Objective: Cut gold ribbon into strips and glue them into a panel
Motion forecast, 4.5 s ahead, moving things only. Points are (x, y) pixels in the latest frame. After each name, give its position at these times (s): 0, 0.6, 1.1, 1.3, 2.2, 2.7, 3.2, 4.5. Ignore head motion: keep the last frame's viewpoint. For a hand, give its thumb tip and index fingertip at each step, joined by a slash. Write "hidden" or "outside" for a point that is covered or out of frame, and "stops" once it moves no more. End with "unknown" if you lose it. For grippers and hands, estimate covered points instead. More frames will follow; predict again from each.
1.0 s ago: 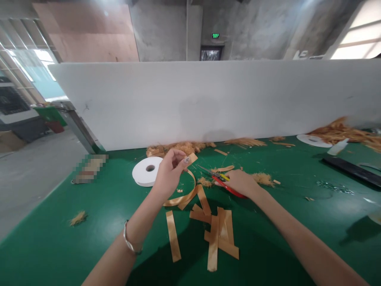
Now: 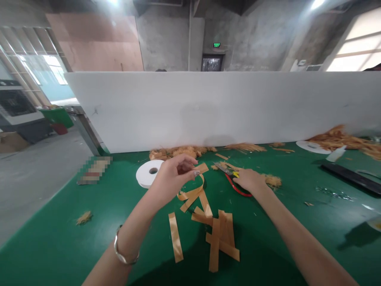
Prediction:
long gold ribbon: (201, 180) (206, 185) (208, 189) (208, 189) (212, 182) stops
left hand: (199, 172)/(198, 167) (205, 184)/(204, 189) (206, 188)/(199, 198) (206, 188)/(199, 198) (211, 181)/(188, 192) (209, 181)/(193, 195) stops
right hand: (233, 176)/(237, 179) (207, 178)/(207, 185) (217, 177)/(219, 184) (218, 177)/(220, 184) (221, 163)/(226, 168) (228, 159)/(237, 166) (238, 155)/(247, 164) (236, 160)/(233, 156)

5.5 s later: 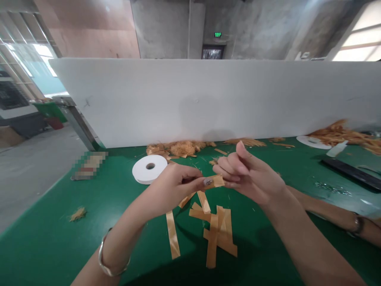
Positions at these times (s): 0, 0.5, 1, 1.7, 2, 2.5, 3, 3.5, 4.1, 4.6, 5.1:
long gold ribbon: (217, 181) (214, 181) (211, 181) (210, 175) (177, 167) (213, 180) (211, 179) (212, 180) (208, 175) stops
left hand: (211, 181)/(194, 196) (210, 180)/(189, 194) (206, 182)/(186, 194) (204, 177)/(189, 191) (203, 181)/(191, 199) (202, 179)/(194, 196) (201, 178)/(196, 195) (203, 179)/(197, 195) (199, 173)/(195, 189) (201, 171)/(197, 187) (209, 175)/(202, 189)
right hand: (237, 143)/(242, 172) (234, 157)/(244, 176) (241, 141)/(250, 151) (219, 164)/(218, 176) (235, 146)/(233, 154) (215, 175)/(217, 181) (222, 166)/(221, 172) (221, 168)/(221, 174) (213, 170)/(210, 173) (220, 161)/(221, 170) (219, 170)/(219, 176)

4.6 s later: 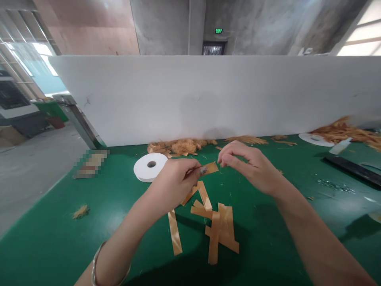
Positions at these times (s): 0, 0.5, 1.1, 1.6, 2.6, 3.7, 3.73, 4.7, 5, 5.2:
long gold ribbon: (210, 168) (210, 170) (216, 175) (214, 173) (213, 179) (214, 161) (216, 159) (206, 168) (200, 166) (211, 174)
left hand: (202, 168)/(198, 184) (210, 172)/(203, 186) (216, 173)/(204, 190) (212, 170)/(205, 187) (212, 177)/(195, 192) (202, 168)/(193, 184) (201, 168)/(192, 185) (180, 165)/(176, 176) (193, 168)/(190, 178) (184, 165)/(184, 164)
right hand: (221, 158)/(222, 167) (220, 167)/(220, 173) (222, 167)/(221, 174) (226, 158)/(231, 165) (216, 173)/(216, 182) (230, 143)/(227, 151) (235, 139)/(231, 147) (233, 148)/(235, 151) (196, 170)/(194, 165) (196, 152)/(203, 167)

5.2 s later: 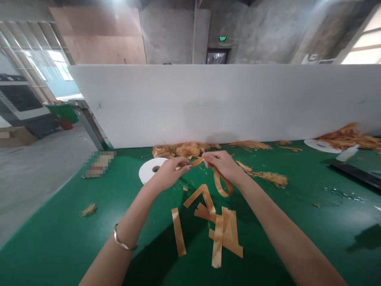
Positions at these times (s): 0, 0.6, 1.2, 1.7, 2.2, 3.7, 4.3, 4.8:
long gold ribbon: (215, 176) (209, 157) (215, 149) (221, 151) (232, 150) (202, 142) (210, 174) (213, 174)
white ribbon spool: (153, 170) (158, 180) (143, 174) (138, 180) (137, 180) stops
left hand: (190, 167)/(189, 167) (179, 175)/(180, 169) (154, 175)/(162, 167) (149, 186)/(158, 170) (156, 178)/(157, 171) (144, 151)/(144, 162) (206, 165)/(200, 157) (208, 184)/(214, 185)
right hand: (202, 155)/(208, 170) (244, 129)/(245, 148) (276, 118)/(272, 143) (292, 116)/(290, 139) (319, 114)/(316, 135) (262, 131)/(273, 146) (223, 156)/(222, 163) (218, 160)/(218, 165)

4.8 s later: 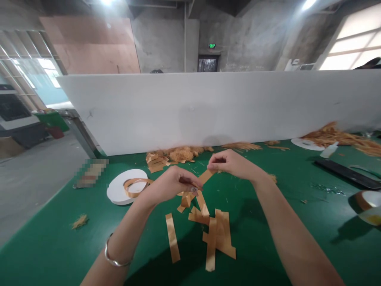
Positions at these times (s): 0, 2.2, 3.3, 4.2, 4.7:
long gold ribbon: (202, 179) (161, 185) (165, 183) (165, 184) hidden
glue bottle with yellow label: (370, 217) outside (296, 173) stops
left hand: (198, 189)/(203, 190) (205, 170)/(205, 164) (206, 175)/(205, 168) (208, 177)/(209, 170) unknown
right hand: (207, 165)/(208, 169) (355, 205)/outside (301, 181)/(309, 179) (338, 205)/(334, 198) (316, 197)/(313, 201)

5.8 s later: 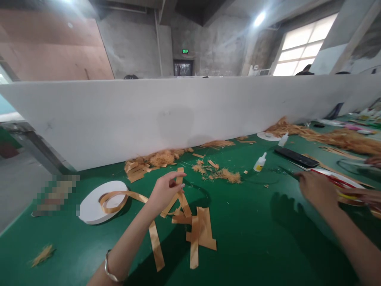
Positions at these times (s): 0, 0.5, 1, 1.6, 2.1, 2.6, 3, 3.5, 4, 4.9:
red and yellow handled scissors: (339, 186) hidden hidden (209, 213) (198, 216) (195, 217) (195, 217) (226, 209) (216, 195) (188, 184)
long gold ribbon: (138, 197) (134, 197) (150, 211) (135, 203) (132, 202) (132, 202) (131, 203) (153, 203) (144, 203) (144, 203)
short gold ribbon strip: hidden hidden hidden hidden hidden hidden hidden hidden (174, 165) (187, 202)
left hand: (185, 184)/(187, 177) (184, 185)/(184, 171) (159, 198)/(161, 197) (168, 214)/(169, 205) (169, 222)/(172, 200) (170, 229)/(174, 204) (170, 229)/(174, 203) (165, 156)/(163, 145) (168, 170)/(170, 161) (189, 225)/(190, 220)

